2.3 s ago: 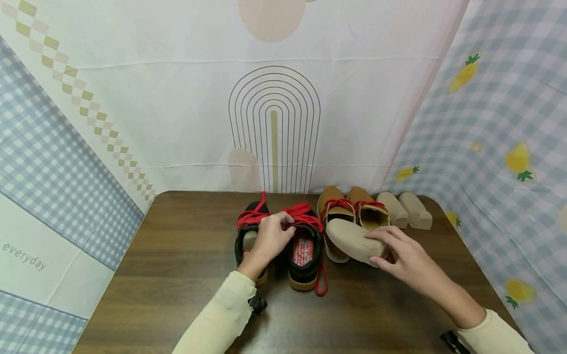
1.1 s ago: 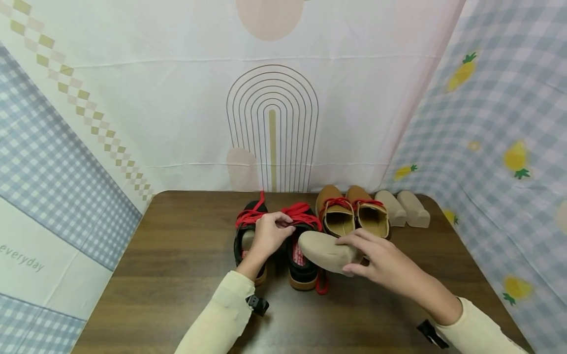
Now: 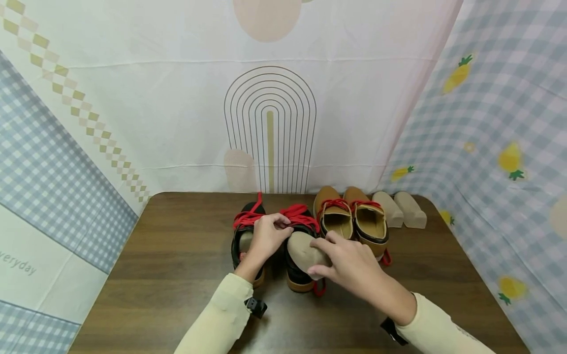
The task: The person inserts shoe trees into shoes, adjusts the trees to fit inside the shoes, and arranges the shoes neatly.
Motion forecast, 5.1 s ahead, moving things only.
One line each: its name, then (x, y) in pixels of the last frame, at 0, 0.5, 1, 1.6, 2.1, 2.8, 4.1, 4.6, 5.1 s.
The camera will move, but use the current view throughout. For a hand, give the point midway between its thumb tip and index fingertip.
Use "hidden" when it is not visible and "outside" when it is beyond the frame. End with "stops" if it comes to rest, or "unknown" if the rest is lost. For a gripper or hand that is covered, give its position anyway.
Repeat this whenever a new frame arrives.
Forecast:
beige foam shoe tree: (307, 255) (305, 253) (304, 252) (303, 249) stops
right hand: (312, 258) (305, 258) (301, 254) (298, 248) (297, 245) (295, 243) (301, 238) (303, 239) (302, 233)

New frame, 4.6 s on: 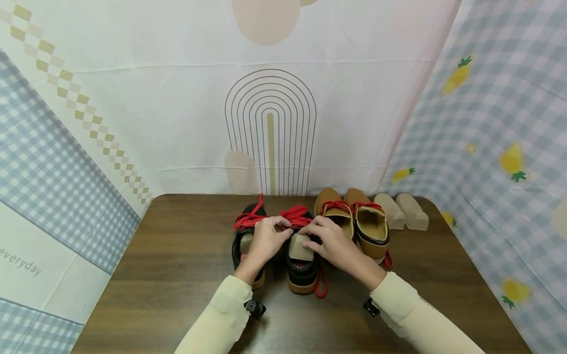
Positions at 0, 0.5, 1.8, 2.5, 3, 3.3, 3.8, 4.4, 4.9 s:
beige foam shoe tree: (301, 247) (302, 246) (300, 246) (300, 245) (300, 245) (301, 245) (301, 245) (299, 244) (289, 241)
black shoe with red laces: (301, 251) (301, 251) (301, 251) (301, 251) (301, 251) (301, 251) (301, 250) (299, 250) (289, 247)
left hand: (294, 229) (294, 229) (294, 229) (294, 229) (291, 228) (272, 223) (245, 227) (241, 238) (241, 237)
right hand: (303, 240) (302, 234) (299, 234) (299, 233) (307, 235) (317, 250) (317, 253) (312, 250) (302, 248)

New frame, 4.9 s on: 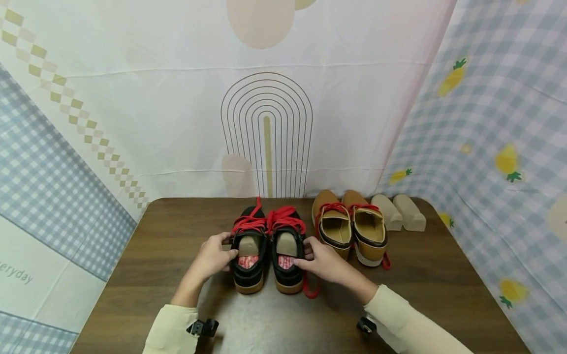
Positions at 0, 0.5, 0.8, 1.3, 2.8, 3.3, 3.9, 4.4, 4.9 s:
beige foam shoe tree: (287, 244) (282, 242) (277, 240) (270, 233) (257, 221) stops
black shoe with red laces: (287, 250) (283, 248) (278, 246) (271, 239) (258, 228) stops
black shoe with red laces: (249, 250) (249, 248) (246, 246) (240, 239) (227, 229) stops
left hand: (238, 241) (239, 240) (235, 238) (228, 231) (212, 220) (211, 220) (210, 221) (213, 210) (226, 204)
right hand: (300, 251) (297, 242) (292, 239) (285, 232) (271, 221) (272, 221) (270, 223) (280, 219) (294, 218)

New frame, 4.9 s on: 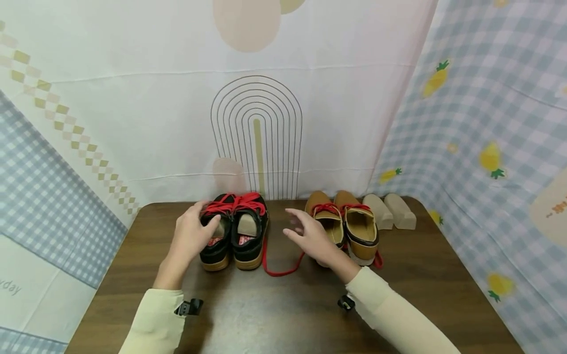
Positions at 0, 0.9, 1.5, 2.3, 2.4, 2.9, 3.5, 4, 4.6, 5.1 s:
tan shoe with red laces: (326, 223) (326, 223) (326, 223) (322, 231) (320, 232) (311, 237) (301, 243) (297, 247) stops
tan shoe with red laces: (359, 227) (359, 227) (359, 227) (352, 229) (350, 230) (343, 235) (333, 240) (329, 244) stops
left hand: (217, 207) (266, 220) (284, 233) (287, 234) (287, 233) (283, 230) (285, 229) (288, 230) stops
right hand: (286, 219) (330, 225) (345, 226) (340, 226) (339, 227) (329, 233) (320, 240) (313, 245) stops

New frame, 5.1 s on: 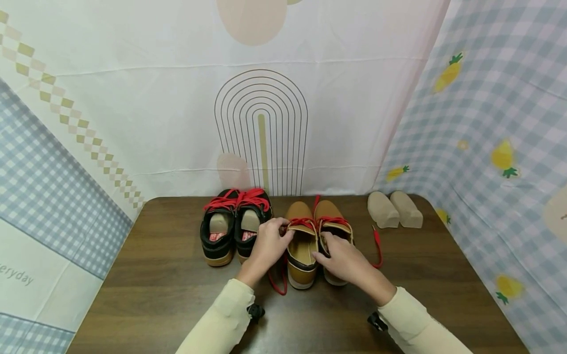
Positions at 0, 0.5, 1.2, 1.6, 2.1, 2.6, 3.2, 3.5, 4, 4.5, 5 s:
right hand: (319, 242) (322, 240) (325, 241) (340, 233) (371, 213) (384, 207) (389, 209) (391, 211) stops

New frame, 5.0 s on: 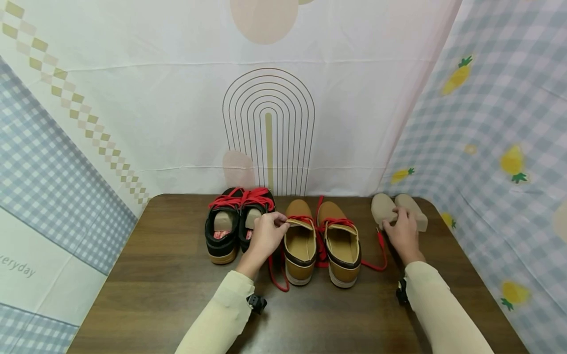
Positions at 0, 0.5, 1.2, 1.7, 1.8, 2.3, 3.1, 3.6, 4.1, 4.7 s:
beige foam shoe tree: (384, 210) (384, 211) (382, 210) (383, 212) (384, 211) (381, 212) (376, 215) (366, 219) (356, 224) (343, 233)
right hand: (391, 215) (389, 215) (387, 213) (390, 215) (390, 215) (390, 218) (386, 222) (377, 225) (368, 230) (357, 236)

